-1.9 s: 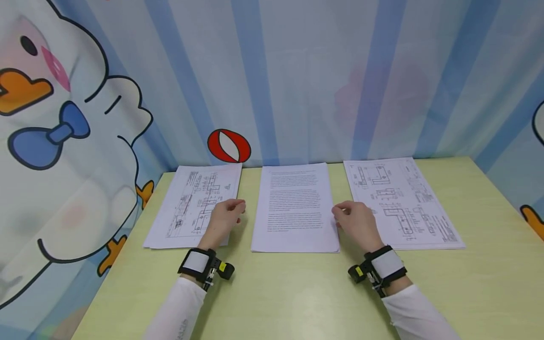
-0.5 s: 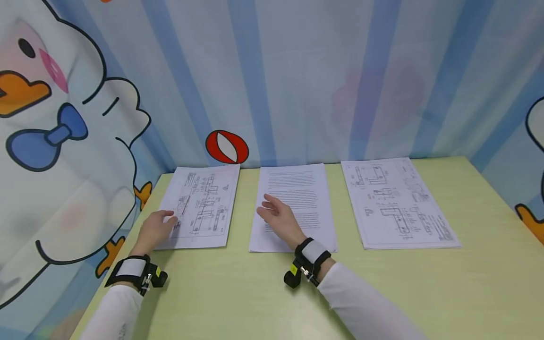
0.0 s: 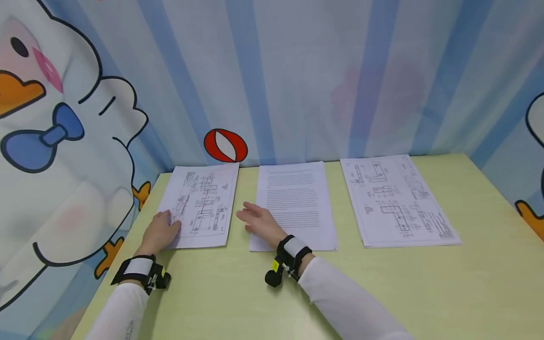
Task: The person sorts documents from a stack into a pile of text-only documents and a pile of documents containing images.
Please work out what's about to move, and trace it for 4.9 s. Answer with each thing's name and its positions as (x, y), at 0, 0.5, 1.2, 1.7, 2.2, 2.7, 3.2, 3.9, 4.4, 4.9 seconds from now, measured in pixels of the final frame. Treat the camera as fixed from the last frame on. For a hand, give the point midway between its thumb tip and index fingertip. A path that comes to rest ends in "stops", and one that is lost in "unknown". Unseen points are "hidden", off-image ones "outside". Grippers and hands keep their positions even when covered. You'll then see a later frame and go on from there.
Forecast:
technical drawing sheet with red lines: (196, 204) (205, 204) (225, 201) (231, 187) (251, 177) (280, 172) (316, 172) (358, 170) (380, 177) (393, 191)
left hand: (181, 212) (190, 214) (200, 211) (201, 199) (233, 196) (260, 194) (294, 195) (333, 199) (350, 204) (357, 215)
right hand: (243, 204) (235, 208) (246, 209) (258, 201) (279, 193) (307, 188) (342, 188) (385, 187) (409, 190) (422, 197)

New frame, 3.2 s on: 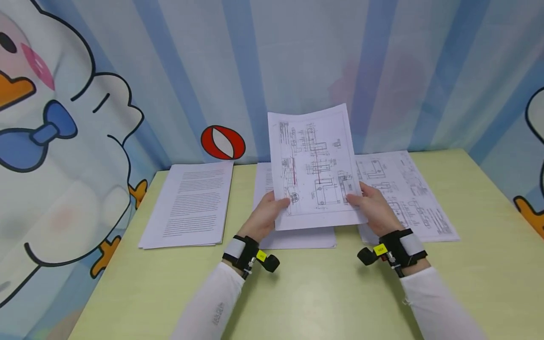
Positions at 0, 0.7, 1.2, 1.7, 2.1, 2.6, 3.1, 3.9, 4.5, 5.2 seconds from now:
technical drawing sheet with red lines: (314, 169) (356, 167) (378, 174) (391, 188) (394, 194) stops
left hand: (292, 192) (331, 196) (348, 202) (355, 212) (354, 213) (351, 210) (326, 198) (240, 189) (201, 185) (182, 203)
right hand: (340, 185) (383, 184) (407, 187) (421, 194) (423, 198) (427, 199) (418, 192) (316, 188) (274, 192) (238, 205)

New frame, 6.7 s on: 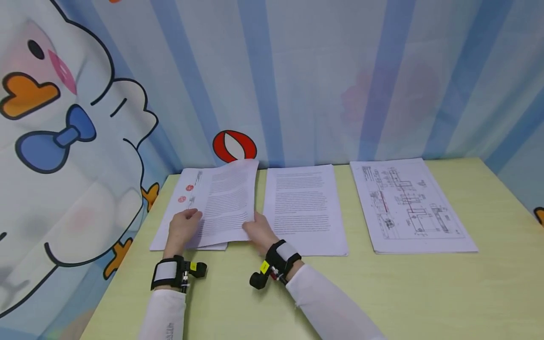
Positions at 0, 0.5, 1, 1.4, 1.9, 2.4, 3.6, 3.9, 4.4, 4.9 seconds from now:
text-only sheet: (224, 203) (237, 180) (269, 171) (299, 178) (304, 198) (302, 207) stops
left hand: (203, 208) (213, 196) (247, 193) (272, 194) (274, 210) (269, 214) (231, 196) (210, 195) (189, 210) (184, 216)
right hand: (244, 215) (263, 201) (296, 191) (324, 193) (331, 205) (332, 212) (298, 203) (281, 203) (259, 207) (247, 212)

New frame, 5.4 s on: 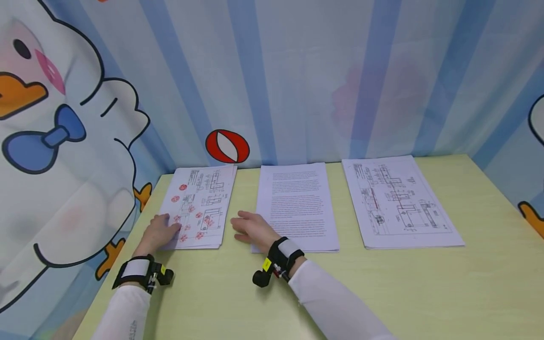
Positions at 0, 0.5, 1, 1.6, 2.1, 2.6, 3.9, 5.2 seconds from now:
technical drawing sheet with red stamps: (194, 205) (201, 204) (203, 204) (205, 203) (209, 203) (204, 194) (259, 173) (363, 168)
left hand: (181, 216) (186, 217) (191, 217) (189, 217) (192, 221) (179, 211) (235, 191) (325, 200)
right hand: (238, 213) (236, 212) (237, 212) (231, 214) (230, 215) (235, 209) (288, 185) (394, 184)

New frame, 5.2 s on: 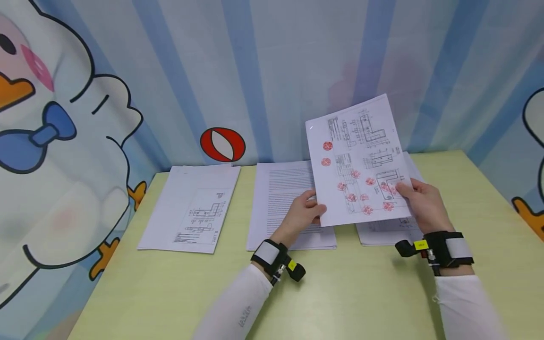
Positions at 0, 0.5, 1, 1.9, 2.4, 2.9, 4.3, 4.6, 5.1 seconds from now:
technical drawing sheet with red stamps: (358, 163) (386, 182) (393, 193) stops
left hand: (321, 196) (351, 211) (358, 222) (352, 216) (336, 192) (289, 186) (186, 206) (182, 210) (183, 211)
right hand: (388, 180) (417, 188) unknown

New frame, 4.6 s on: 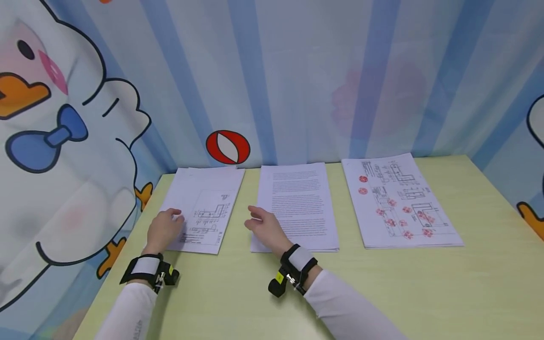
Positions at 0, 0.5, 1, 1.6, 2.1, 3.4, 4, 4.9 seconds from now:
mostly blank sheet with small technical drawing: (198, 208) (198, 208) (199, 207) (201, 207) (219, 206) (268, 171) (310, 165) (375, 173)
left hand: (187, 211) (189, 212) (191, 214) (191, 214) (206, 217) (242, 193) (280, 189) (340, 205)
right hand: (249, 210) (238, 211) (236, 210) (227, 212) (229, 214) (289, 188) (330, 181) (401, 182)

